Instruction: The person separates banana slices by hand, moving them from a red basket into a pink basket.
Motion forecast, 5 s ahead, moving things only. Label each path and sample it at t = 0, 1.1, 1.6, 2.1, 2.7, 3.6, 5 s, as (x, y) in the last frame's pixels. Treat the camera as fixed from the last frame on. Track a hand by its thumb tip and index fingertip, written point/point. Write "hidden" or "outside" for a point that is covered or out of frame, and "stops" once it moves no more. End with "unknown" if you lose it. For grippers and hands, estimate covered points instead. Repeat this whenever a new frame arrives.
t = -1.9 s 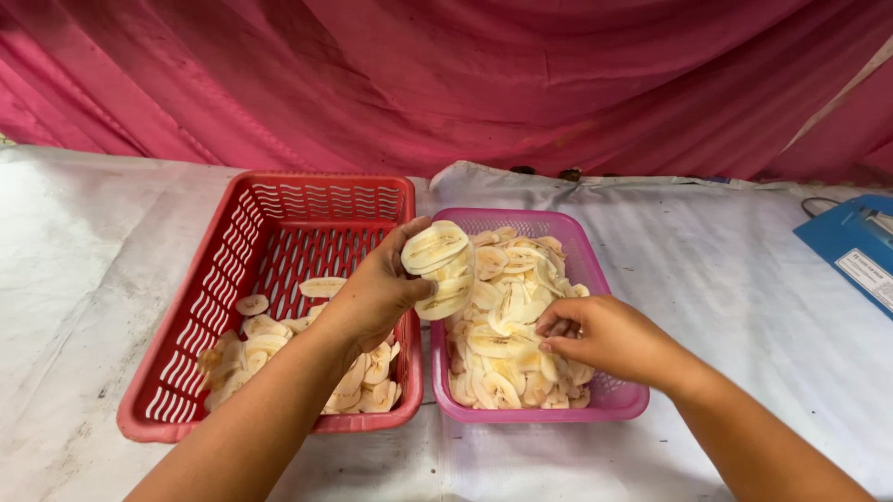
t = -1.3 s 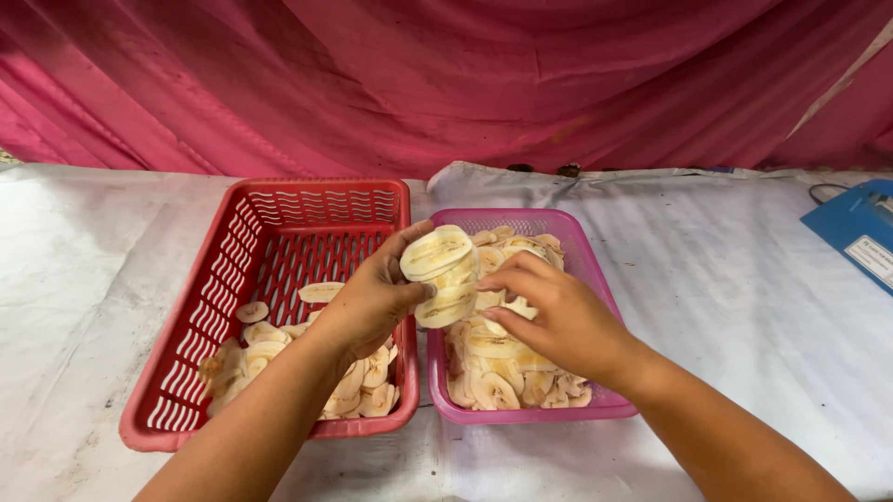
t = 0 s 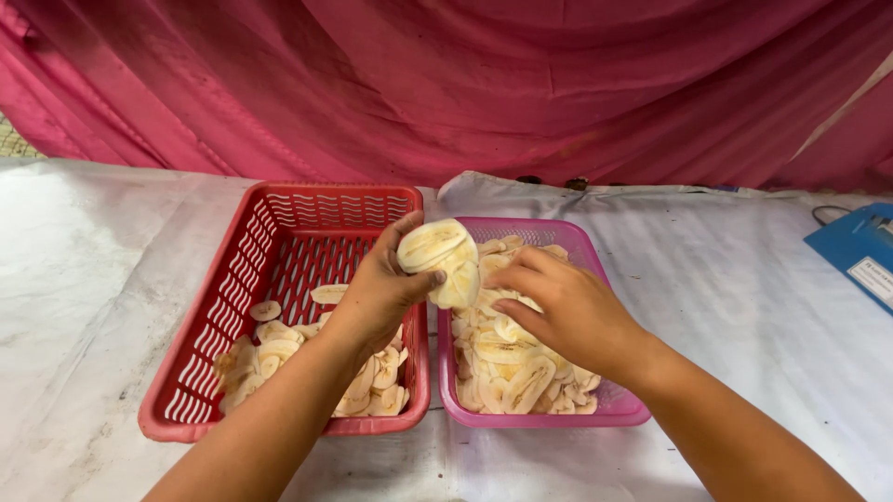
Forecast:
stack of banana slices: (442, 262) (443, 273) (450, 278) (445, 271) (457, 283) (460, 286) (468, 287)
left hand: (442, 274)/(422, 215) (444, 279)/(440, 233) (447, 285)/(448, 236) (439, 275)/(438, 232) (447, 296)/(459, 241) (442, 303)/(455, 242) (443, 300)/(450, 242)
right hand: (498, 310)/(492, 289) (466, 296)/(468, 274) (469, 302)/(473, 285) (517, 339)/(522, 331) (490, 295)/(482, 275) (523, 244)/(511, 234) (509, 242)/(495, 223)

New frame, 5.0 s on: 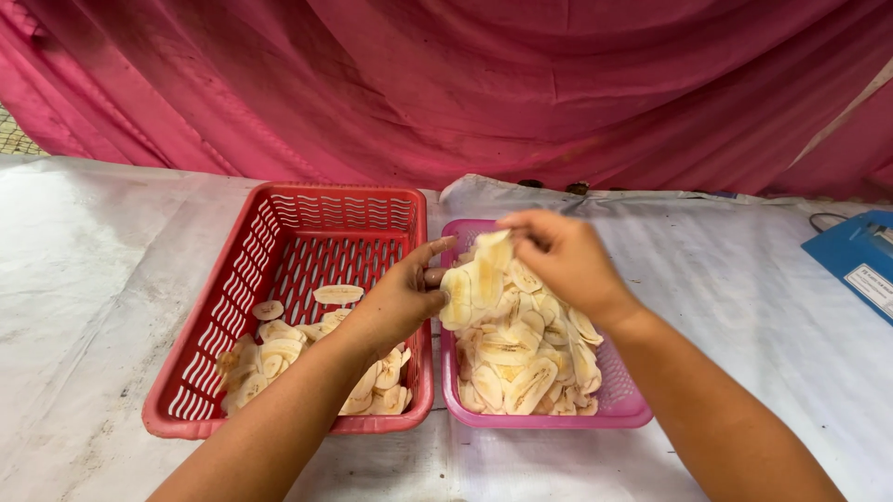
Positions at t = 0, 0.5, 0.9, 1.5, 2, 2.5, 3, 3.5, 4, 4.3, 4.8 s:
stack of banana slices: (472, 287) (461, 293) (452, 287) (454, 287) (460, 291) (470, 302) (454, 290) (457, 295) (462, 295) (470, 272) (472, 265)
left hand: (446, 300)/(453, 243) (449, 289)/(449, 245) (449, 283)/(444, 237) (444, 286)/(455, 243) (456, 279)/(466, 270) (466, 305)/(478, 272) (442, 287)/(457, 255) (444, 291)/(453, 248) (447, 292)/(457, 250) (445, 281)/(461, 253) (454, 277)/(462, 277)
right hand: (513, 242)/(498, 224) (539, 298)/(537, 273) (490, 305)/(469, 272) (558, 242)/(545, 236) (535, 254)/(529, 239) (509, 274)/(488, 260) (526, 242)/(527, 238) (469, 280)/(462, 266) (478, 274)/(474, 268) (494, 246)/(489, 242) (498, 238)/(495, 232)

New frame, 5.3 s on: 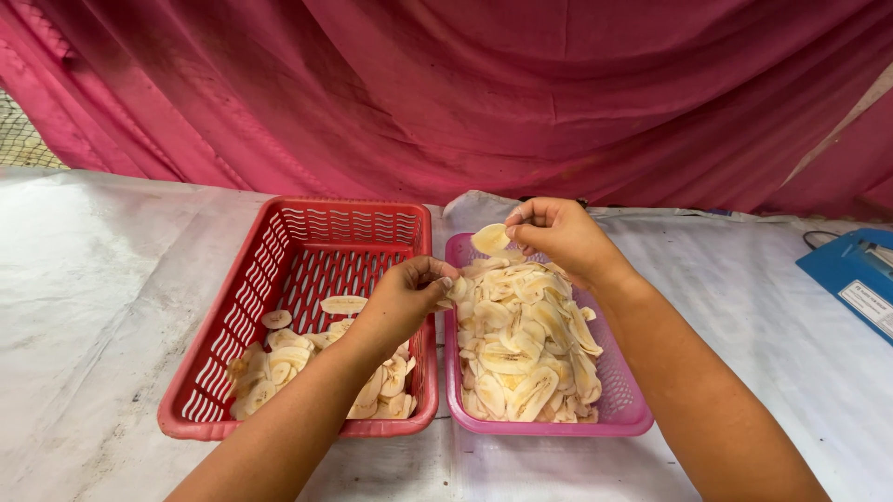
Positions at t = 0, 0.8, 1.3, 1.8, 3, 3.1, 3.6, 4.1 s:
stack of banana slices: (459, 291) (454, 262) (447, 281) (450, 280) (466, 289) (468, 287) (468, 275) (435, 267)
left hand: (450, 281)/(457, 278) (453, 281)/(453, 275) (446, 281)/(451, 278) (453, 284)/(455, 282) (462, 296)/(463, 290) (464, 297)/(463, 294) (458, 294)/(463, 280) (426, 273)/(414, 225)
right hand: (508, 232)/(506, 228) (495, 213)/(491, 210) (513, 257)/(512, 255) (466, 283)/(462, 271) (472, 273)/(455, 265) (474, 277)/(453, 264) (486, 253)/(470, 236) (507, 272)/(488, 259)

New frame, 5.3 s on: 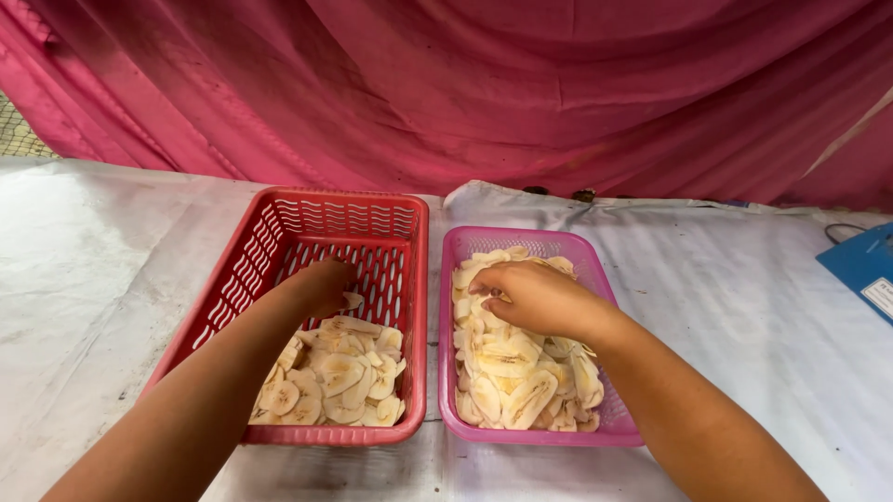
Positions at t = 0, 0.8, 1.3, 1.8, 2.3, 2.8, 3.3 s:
long banana slice: (349, 300) (477, 327) (500, 340) (540, 379) (528, 367) (527, 359) (527, 359)
left hand: (348, 305)/(352, 287) (479, 333)/(473, 313) (509, 341)/(490, 324) (312, 331)/(298, 326) (309, 355)/(283, 340) (288, 374)/(282, 341) (270, 364)/(272, 338)
right hand: (488, 305)/(472, 289) (506, 319)/(494, 303) (531, 331)/(514, 320) (537, 365)/(522, 352) (546, 348)/(525, 339) (535, 330)/(519, 303) (537, 340)/(521, 311)

